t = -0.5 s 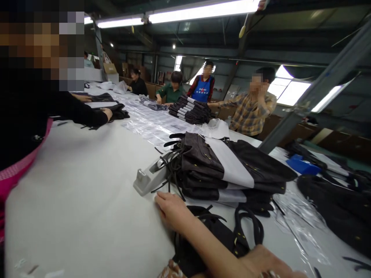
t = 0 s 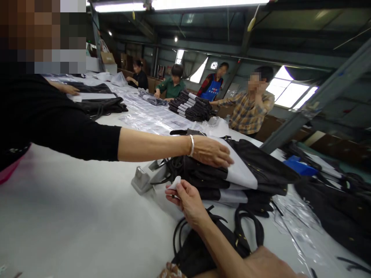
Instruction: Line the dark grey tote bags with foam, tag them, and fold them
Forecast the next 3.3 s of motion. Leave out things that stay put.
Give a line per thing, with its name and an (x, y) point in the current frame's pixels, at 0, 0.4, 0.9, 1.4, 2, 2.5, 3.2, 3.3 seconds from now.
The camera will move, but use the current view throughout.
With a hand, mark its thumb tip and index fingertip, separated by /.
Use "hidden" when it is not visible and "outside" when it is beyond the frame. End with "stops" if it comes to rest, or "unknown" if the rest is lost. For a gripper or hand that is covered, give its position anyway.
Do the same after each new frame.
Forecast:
small white foam strip: (175, 184) outside hidden outside hidden outside outside outside
right hand: (176, 182)/(171, 184) (339, 264)/(305, 241) unknown

